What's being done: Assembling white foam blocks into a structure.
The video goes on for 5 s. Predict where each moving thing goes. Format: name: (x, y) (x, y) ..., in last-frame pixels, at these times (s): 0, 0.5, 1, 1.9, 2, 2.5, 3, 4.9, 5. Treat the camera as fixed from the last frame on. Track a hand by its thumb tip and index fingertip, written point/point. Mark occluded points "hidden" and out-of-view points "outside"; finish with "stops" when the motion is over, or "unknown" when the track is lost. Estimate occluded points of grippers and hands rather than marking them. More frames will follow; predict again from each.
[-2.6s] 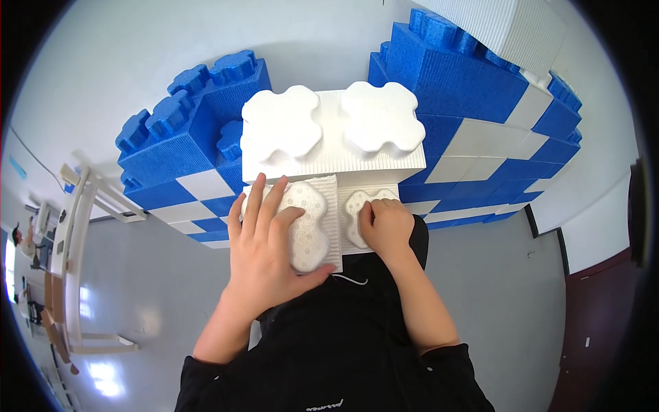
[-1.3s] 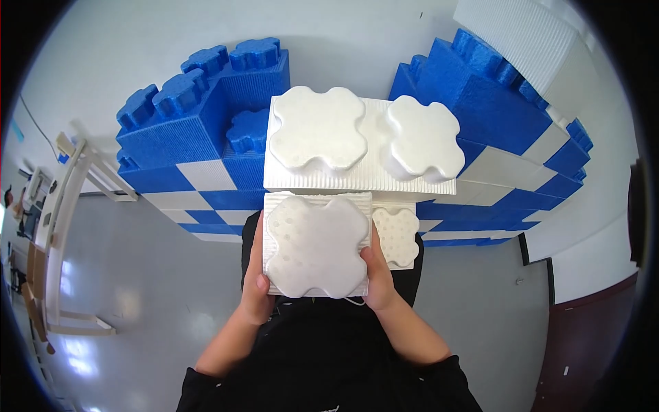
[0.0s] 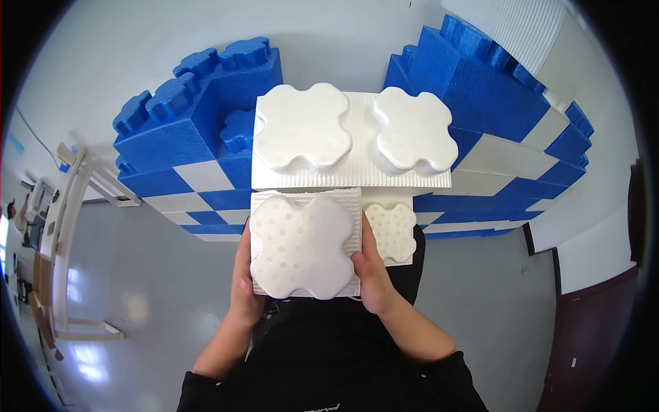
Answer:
small white one-stud foam block: (305, 245) (309, 244) (310, 246) (308, 248) (307, 249) (311, 251) (304, 253) (290, 275) (320, 280)
left hand: (244, 280)/(257, 221) (257, 230)/(280, 218) (256, 237)/(280, 224) unknown
right hand: (354, 250)/(355, 209) (367, 221)/(349, 200) (368, 223)/(342, 201) (365, 234)/(347, 202) (363, 238)/(350, 202) (366, 241)/(352, 206) (350, 251)/(349, 208) (340, 285)/(357, 213) (374, 279)/(369, 231)

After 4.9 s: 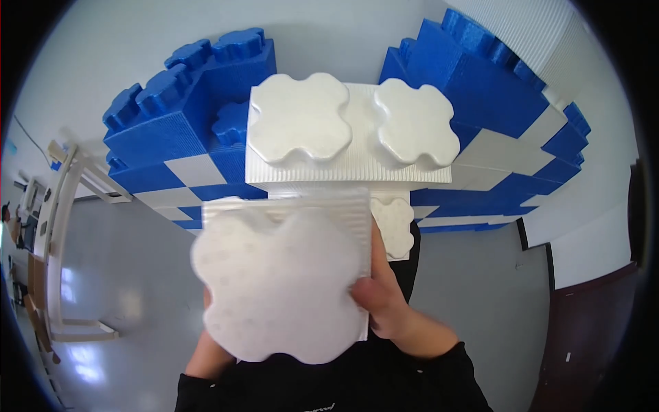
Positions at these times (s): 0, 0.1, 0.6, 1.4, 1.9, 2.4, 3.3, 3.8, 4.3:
small white one-stud foam block: (283, 276) (309, 288) (268, 298) (142, 49) (137, 52) stops
long white two-stud foam block: (520, 33) (520, 33) (520, 33) (520, 33) (520, 33) (547, 71) (367, 287) (341, 263) (341, 241)
left hand: (259, 303)/(228, 225) (291, 316)/(238, 219) (202, 357)/(156, 270) (143, 56)/(94, 71) (207, 205)/(166, 174) (213, 248)/(180, 216) (263, 255)/(279, 237) (253, 224)/(267, 210) (252, 222)/(262, 205)
right hand: (337, 287)/(352, 208) (372, 279)/(364, 227) (365, 297)/(342, 247) (388, 272)/(369, 244) (553, 135)/(528, 106) (567, 168)/(557, 139) (459, 252)/(449, 227) (427, 245)/(420, 221) (423, 226)/(415, 205)

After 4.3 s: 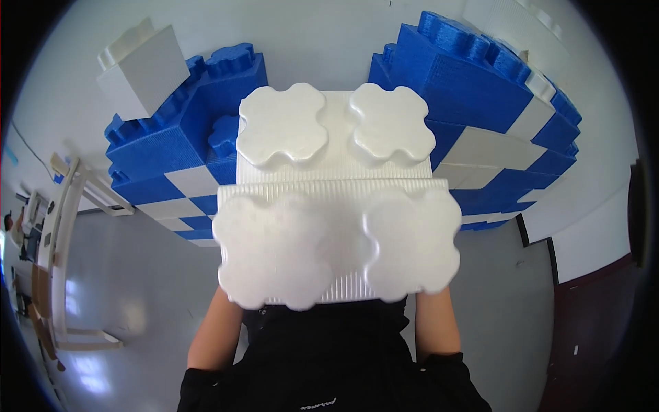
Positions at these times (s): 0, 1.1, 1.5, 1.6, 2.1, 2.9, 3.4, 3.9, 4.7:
left hand: (252, 226)/(262, 212) (252, 186)/(246, 154) (244, 191)/(246, 159) (245, 192)/(247, 159) (245, 191)/(245, 159) (251, 192)/(244, 153) (251, 185)/(240, 153) (256, 192)/(241, 154) (244, 194)/(238, 163)
right hand: (414, 226)/(408, 207) (434, 181)/(419, 156) (430, 182)/(415, 155) (432, 184)/(416, 154) (427, 182)/(417, 155) (421, 183)/(416, 155) (419, 184)/(418, 154) (419, 185)/(419, 156) (431, 183)/(413, 165)

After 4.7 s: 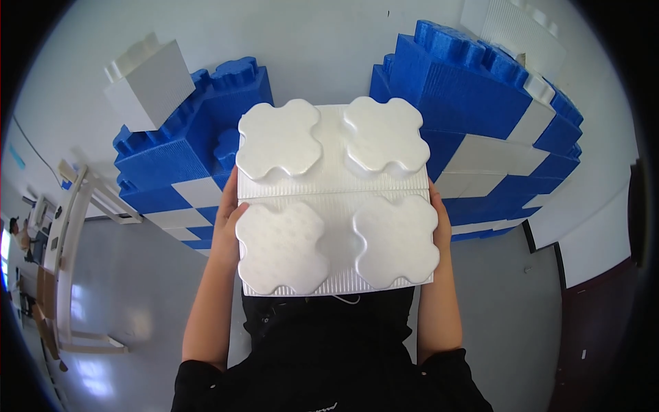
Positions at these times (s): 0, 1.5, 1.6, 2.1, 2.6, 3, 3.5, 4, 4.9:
long white two-stud foam block: (337, 244) (335, 254) (342, 254) (346, 256) (346, 256) (345, 254) (342, 255) (345, 256) (348, 261)
left hand: (247, 204)/(241, 174) (252, 222)/(274, 211) (247, 235)/(269, 222) (245, 244)/(265, 230) (241, 249)/(260, 233) (256, 251)/(262, 235) (274, 223)/(281, 211) (281, 223)/(288, 211) (283, 232)/(287, 218)
right hand: (432, 192)/(414, 174) (423, 216)/(408, 207) (422, 221)/(409, 208) (429, 218)/(410, 208) (419, 225)/(411, 209) (416, 224)/(411, 205) (424, 223)/(414, 209) (422, 232)/(418, 206) unknown

